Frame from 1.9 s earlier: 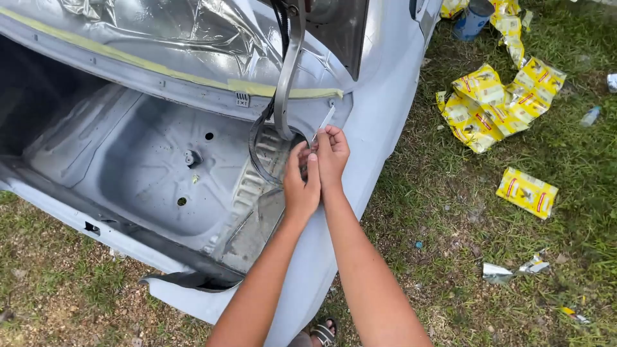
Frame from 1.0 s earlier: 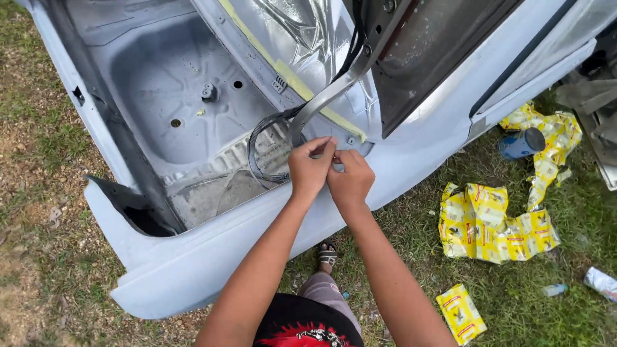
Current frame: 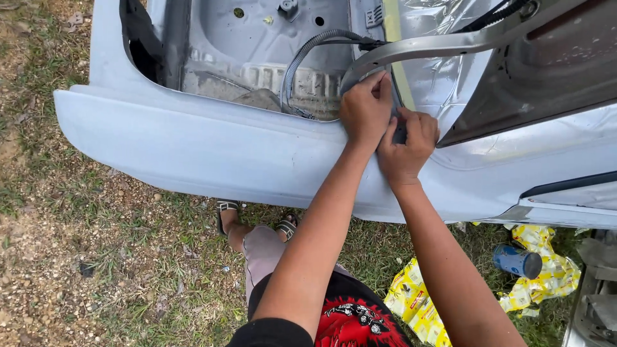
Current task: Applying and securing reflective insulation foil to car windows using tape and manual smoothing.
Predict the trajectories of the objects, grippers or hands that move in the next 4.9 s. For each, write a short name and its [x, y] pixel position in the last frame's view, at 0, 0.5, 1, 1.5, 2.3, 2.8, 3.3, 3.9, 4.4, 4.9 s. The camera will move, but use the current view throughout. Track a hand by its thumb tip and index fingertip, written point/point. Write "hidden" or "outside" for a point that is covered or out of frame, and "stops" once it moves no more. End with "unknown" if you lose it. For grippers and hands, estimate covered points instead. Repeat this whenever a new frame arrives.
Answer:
thin metal cutter blade: [391, 82] [392, 85] [396, 95] [397, 108] [400, 136] [408, 147] [395, 149] [401, 155] [410, 157] [405, 154]
left hand: [387, 78]/[386, 73] [385, 80]/[390, 89] [388, 89]/[387, 104] [393, 104]/[395, 99] [402, 126]/[403, 123] [408, 140]/[410, 136] [399, 138]/[406, 136] [403, 143]/[407, 141] [409, 147]/[412, 145] [409, 148]/[406, 138]
right hand: [397, 116]/[398, 112] [400, 120]/[401, 111] [405, 128]/[402, 118] [395, 157]/[393, 152] [409, 153]/[420, 136] [428, 161]/[430, 144] [428, 160]/[430, 143] [431, 160]/[429, 145] [449, 174]/[440, 151] [422, 160]/[415, 157]

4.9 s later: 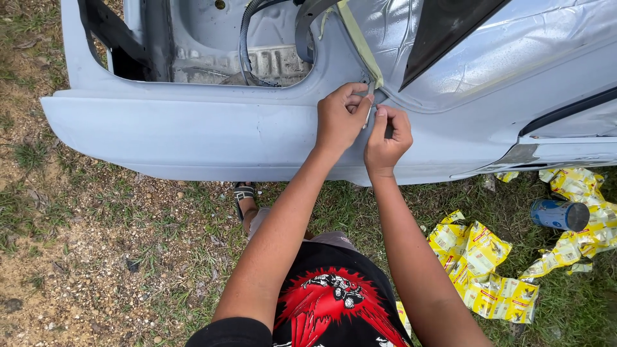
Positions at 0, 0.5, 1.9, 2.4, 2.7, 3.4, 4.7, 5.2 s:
thin metal cutter blade: [368, 106] [369, 104] [357, 101] [365, 117] [383, 108] [391, 110] [396, 123] [402, 127]
thin yellow masking tape scrap: hidden hidden [362, 79] [353, 114] [361, 82] [378, 89] stops
left hand: [369, 99]/[367, 90] [368, 97]/[367, 88] [341, 122]/[346, 119] [340, 139]/[340, 138] [366, 97]/[355, 67] [379, 93]/[377, 88] [385, 96]/[387, 88] [392, 106]/[393, 83]
right hand: [385, 109]/[378, 108] [373, 108]/[375, 98] [358, 117]/[361, 91] [368, 124]/[365, 116] [382, 117]/[383, 112] [391, 118]/[393, 116] [396, 134]/[421, 106] [402, 135]/[413, 119]

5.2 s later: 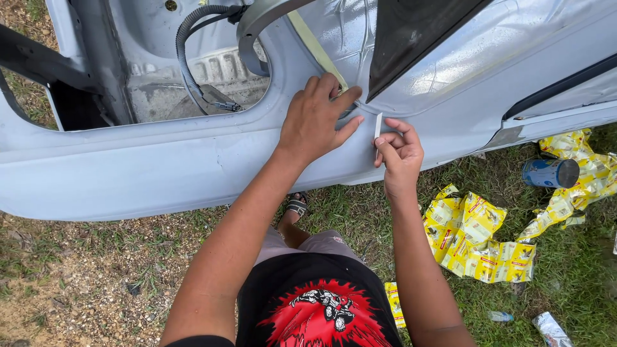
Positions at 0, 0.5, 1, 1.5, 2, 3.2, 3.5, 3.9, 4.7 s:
thin metal cutter blade: [378, 131] [382, 129] [382, 135] [372, 131] [364, 120] [354, 110] [357, 105] [339, 119] [368, 113]
thin yellow masking tape scrap: [339, 98] [341, 99] [332, 91] [338, 91] [333, 96] [327, 84] [324, 94] [317, 83] [342, 95]
left hand: [361, 117]/[359, 92] [368, 123]/[364, 100] [312, 82]/[317, 72] [327, 83]/[332, 71] [345, 95]/[341, 90] [341, 102]/[326, 77] [337, 94]/[333, 86] [335, 88]/[322, 75] [341, 97]/[343, 90]
right hand: [379, 140]/[388, 121] [383, 138]/[390, 125] [383, 143]/[389, 132] [374, 140]/[377, 130] [357, 133]/[366, 126] [359, 119]/[359, 119] [360, 114]/[360, 114] [346, 121]/[347, 127] [372, 120]/[373, 126]

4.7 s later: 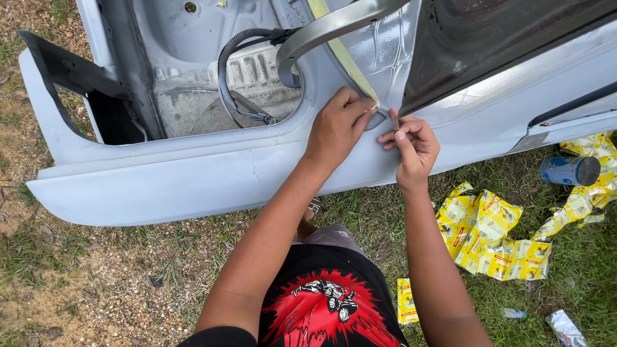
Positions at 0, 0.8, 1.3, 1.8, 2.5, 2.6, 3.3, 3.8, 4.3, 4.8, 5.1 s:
thin metal cutter blade: [395, 123] [389, 125] [379, 125] [373, 126] [363, 134] [362, 146] [311, 215] [225, 312] outside outside outside
thin yellow masking tape scrap: [372, 108] [376, 125] [345, 106] [344, 109] [347, 132] [340, 140] [294, 235] [194, 297] outside outside hidden
left hand: [371, 110]/[373, 104] [377, 125]/[377, 122] [353, 104]/[353, 92] [356, 106]/[356, 94] [332, 135]/[338, 116] [315, 130]/[319, 124] [284, 234]/[299, 213] [190, 312]/[199, 297] outside outside outside
right hand: [399, 131]/[400, 136] [392, 130]/[394, 135] [387, 130]/[387, 134] [382, 132]/[381, 137] [368, 141]/[365, 142] [368, 151]/[366, 153] [312, 224]/[310, 224] [226, 320]/[223, 326] outside outside outside

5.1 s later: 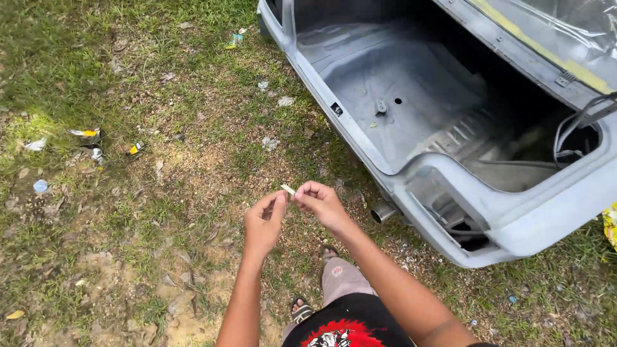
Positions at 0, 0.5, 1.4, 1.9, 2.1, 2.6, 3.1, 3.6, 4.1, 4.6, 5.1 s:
thin metal cutter blade: [289, 190] hidden hidden outside outside outside outside outside outside outside outside
left hand: [281, 201]/[285, 195] [203, 64]/[207, 67] outside outside outside outside outside outside outside stops
right hand: [294, 194]/[295, 196] [208, 76]/[207, 75] outside outside outside outside outside outside outside outside outside

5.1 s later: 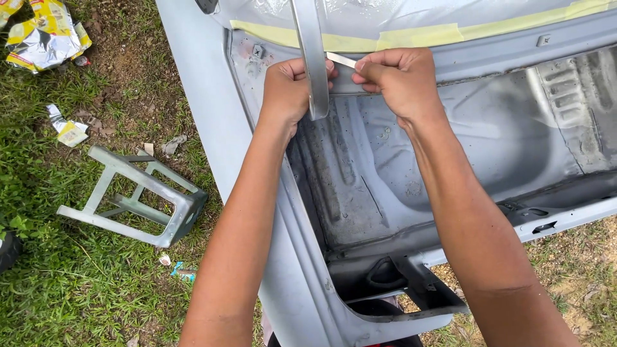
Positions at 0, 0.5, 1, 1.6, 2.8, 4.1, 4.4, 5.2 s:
thin metal cutter blade: [342, 60] [361, 58] [349, 65] [345, 62] [349, 61] [387, 62] [390, 66] [393, 71]
left hand: [333, 69]/[335, 65] [339, 59]/[339, 41] [337, 51]/[340, 25] [340, 59]/[337, 24] [340, 55]/[337, 19] [384, 52]/[381, 27] [389, 53]/[384, 31] [381, 52]/[384, 36]
right hand: [356, 64]/[356, 66] [377, 61]/[374, 63] [364, 71]/[361, 72] [359, 68]/[356, 72] [363, 65]/[360, 66] [402, 68]/[398, 68] [405, 72]/[401, 77] [401, 85]/[395, 89]

